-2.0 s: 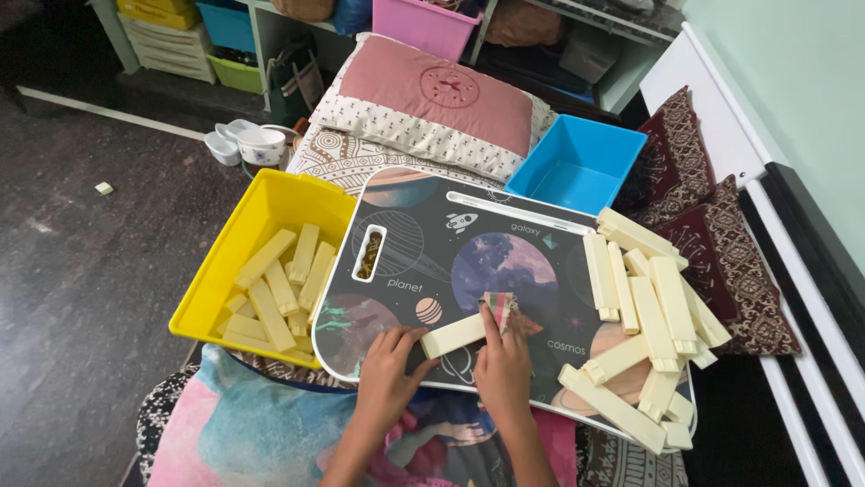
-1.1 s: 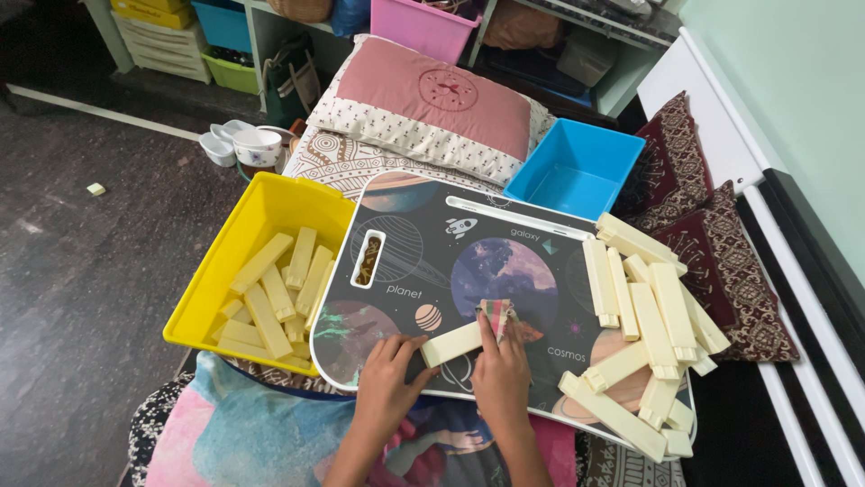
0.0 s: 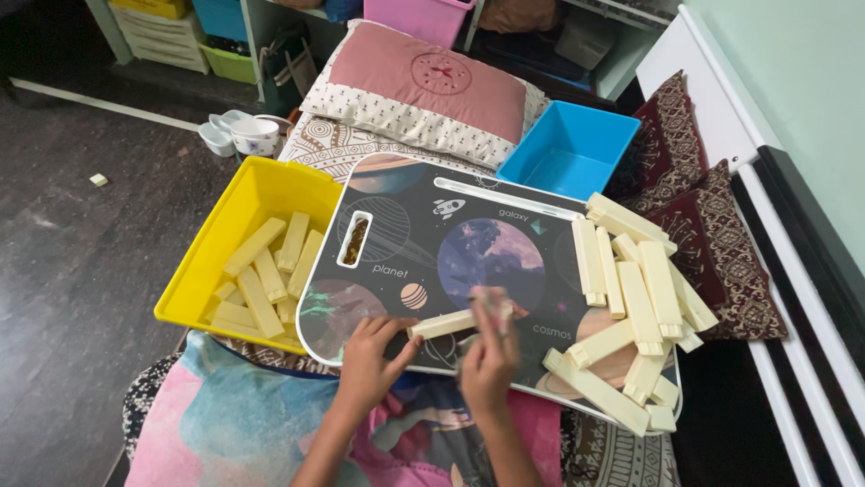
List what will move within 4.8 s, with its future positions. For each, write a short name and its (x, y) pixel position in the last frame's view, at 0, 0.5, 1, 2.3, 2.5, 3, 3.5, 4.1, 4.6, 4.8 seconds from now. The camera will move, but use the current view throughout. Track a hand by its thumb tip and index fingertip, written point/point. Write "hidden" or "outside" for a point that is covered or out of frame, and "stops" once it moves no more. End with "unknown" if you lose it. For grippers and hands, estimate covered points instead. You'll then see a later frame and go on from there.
cream rectangular plastic block: (459, 321) (448, 309) (457, 302) (445, 314) (445, 316) (451, 310) (444, 309) (455, 314) (447, 314) (446, 312)
pink striped cloth: (492, 310) (495, 292) (419, 325) (488, 293) (476, 296) (411, 340) (486, 290) (422, 328) (485, 296) (497, 293)
left hand: (418, 340)/(412, 325) (413, 338)/(407, 320) (407, 343)/(402, 314) (412, 346)/(407, 313) (415, 349)/(405, 314) (404, 341)/(398, 307) (411, 337)/(405, 315) stops
right hand: (489, 337)/(480, 299) (483, 329)/(483, 286) (426, 356)/(405, 334) (472, 328)/(475, 284) (466, 340)/(461, 291) (428, 354)/(405, 344) (482, 328)/(472, 286) (432, 351)/(408, 333) (468, 328)/(472, 285) (475, 324)/(496, 283)

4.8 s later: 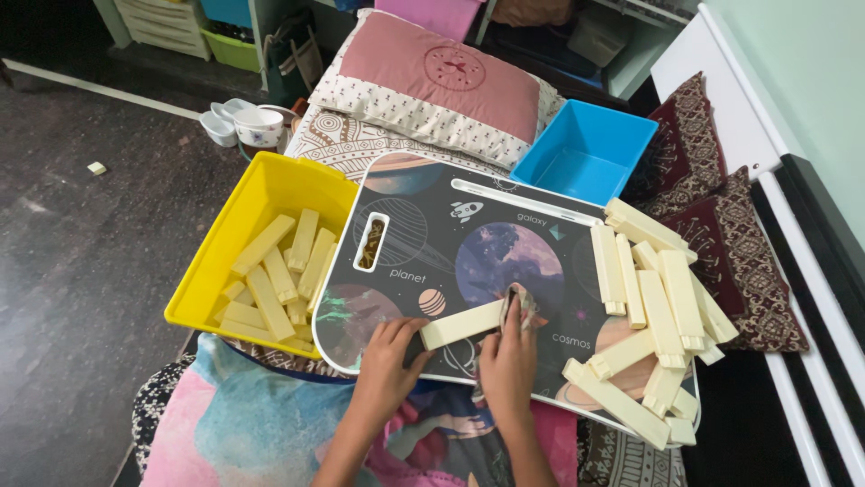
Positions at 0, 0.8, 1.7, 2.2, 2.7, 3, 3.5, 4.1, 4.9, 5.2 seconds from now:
cream rectangular plastic block: (468, 322) (478, 328) (470, 326) (470, 326) (464, 320) (465, 320) (461, 321) (465, 319) (459, 315) (454, 309)
pink striped cloth: (519, 303) (460, 330) (503, 303) (480, 324) (498, 306) (474, 310) (466, 313) (465, 310) (493, 304) (503, 287)
left hand: (428, 354)/(423, 321) (429, 359)/(426, 324) (431, 346)/(423, 324) (429, 347)/(421, 327) (430, 348)/(422, 316) (428, 349)/(420, 315) (416, 380)/(392, 363) (409, 373)/(389, 353) (434, 375)/(421, 366) (427, 336)/(412, 306)
right hand: (495, 334)/(518, 293) (461, 373)/(446, 331) (493, 341)/(488, 299) (481, 354)/(474, 317) (487, 352)/(488, 299) (475, 353)/(464, 307) (468, 358)/(456, 314) (469, 354)/(457, 313) (492, 342)/(481, 301) (491, 323)/(492, 276)

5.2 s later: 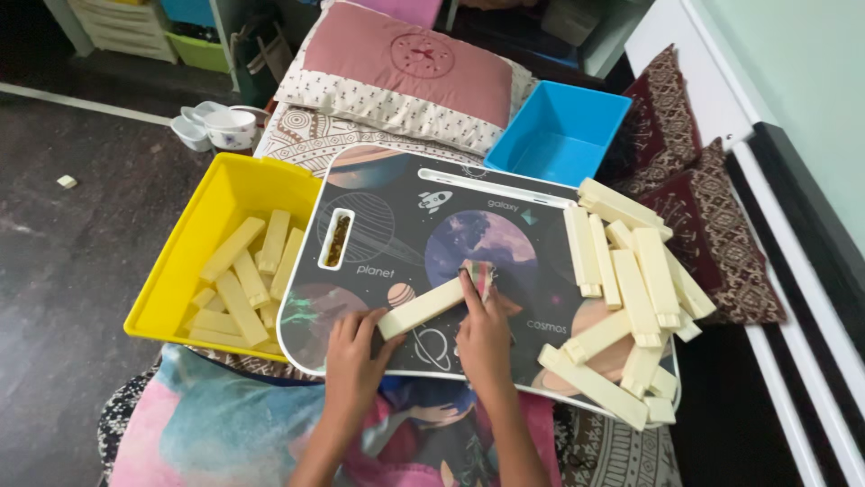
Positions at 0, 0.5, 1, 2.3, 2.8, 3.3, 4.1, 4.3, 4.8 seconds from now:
cream rectangular plastic block: (427, 306) (431, 304) (436, 317) (434, 325) (443, 321) (429, 321) stops
pink striped cloth: (478, 279) (415, 303) (467, 303) (480, 301) (382, 343) (476, 304) (470, 295) (479, 294) (464, 297)
left hand: (401, 336)/(383, 306) (394, 339)/(378, 311) (404, 347)/(386, 326) (401, 349)/(387, 329) (384, 348)/(369, 304) (392, 337)/(382, 314) (398, 346)/(387, 312) stops
right hand: (469, 317)/(465, 269) (421, 343)/(400, 317) (476, 331)/(465, 288) (471, 338)/(464, 295) (387, 379)/(370, 358) (478, 336)/(470, 300) (461, 329)/(455, 287) (468, 328)/(469, 287) (458, 339)/(447, 293)

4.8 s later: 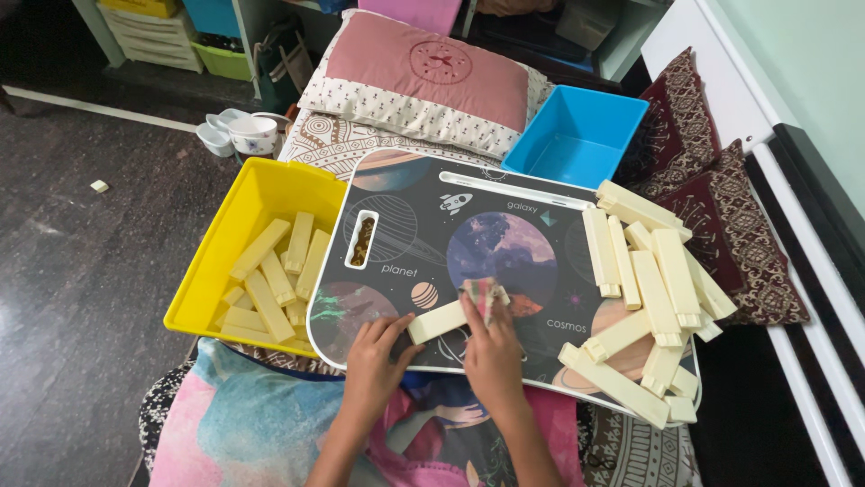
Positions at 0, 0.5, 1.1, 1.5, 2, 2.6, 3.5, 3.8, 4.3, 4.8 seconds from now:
pink striped cloth: (481, 296) (425, 327) (514, 301) (506, 299) stops
right hand: (475, 337)/(465, 292) (433, 363)/(413, 334) (503, 339)/(502, 291) (497, 337)/(494, 296) stops

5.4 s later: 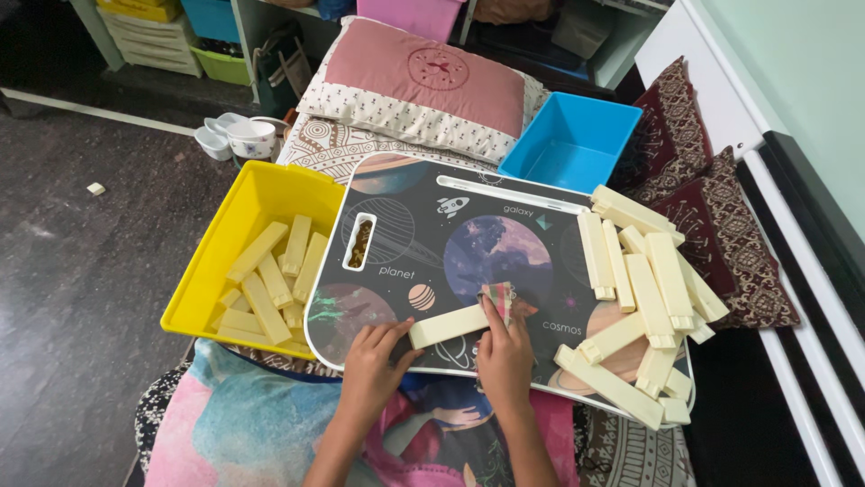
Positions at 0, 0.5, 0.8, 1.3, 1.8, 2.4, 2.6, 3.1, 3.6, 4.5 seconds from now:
pink striped cloth: (497, 299) (461, 310) (458, 309) (460, 309) (474, 307) (496, 290) (491, 292) (495, 292) (493, 293) (439, 315)
left hand: (418, 353)/(410, 318) (415, 358)/(411, 330) (432, 392)/(426, 385) (407, 364)/(392, 354) (438, 408)/(432, 406) (432, 410)/(427, 388) (434, 410)/(430, 380) (408, 340)/(399, 302) (424, 359)/(417, 325) (422, 345)/(409, 302)
right hand: (490, 332)/(486, 295) (460, 345)/(449, 307) (458, 343)/(444, 307) (463, 348)/(449, 312) (480, 340)/(461, 308) (495, 320)/(483, 287) (492, 322)/(479, 291) (490, 321)/(481, 287) (485, 323)/(480, 286) (436, 335)/(435, 308)

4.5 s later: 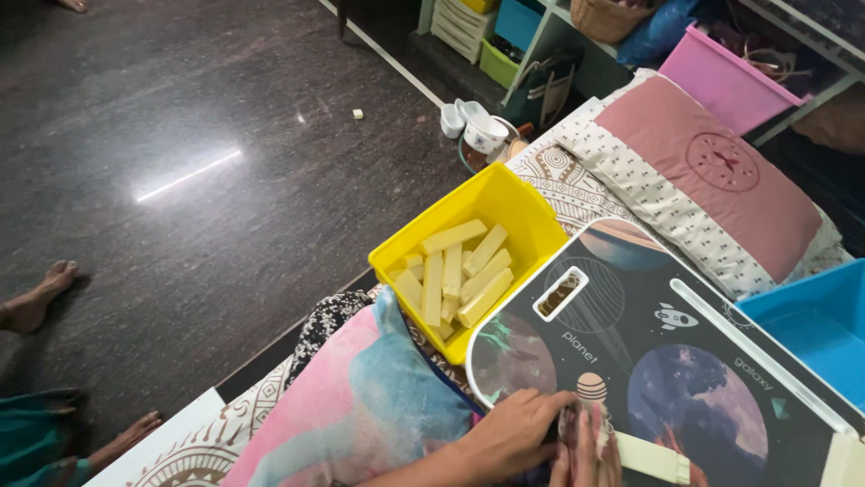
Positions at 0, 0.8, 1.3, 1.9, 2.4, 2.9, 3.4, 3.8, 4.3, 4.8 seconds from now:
pink striped cloth: (585, 426) (684, 459) (586, 434) (673, 460) (670, 461) (673, 461) (693, 474) (690, 476) (625, 458) (685, 453)
left hand: (558, 450)/(572, 399) (564, 459)/(566, 422) (557, 456)/(571, 407) outside (507, 429)/(503, 398) outside (568, 462)/(583, 437) (564, 463)/(581, 434) (562, 468)/(578, 439) (570, 469)/(569, 432)
right hand: (569, 443)/(586, 416) (656, 481)/(676, 434) (565, 465)/(575, 420) (643, 485)/(663, 444) (639, 483)/(660, 443) (638, 483)/(657, 443) outside/(674, 453) outside/(674, 458) outside/(608, 444) (658, 485)/(674, 432)

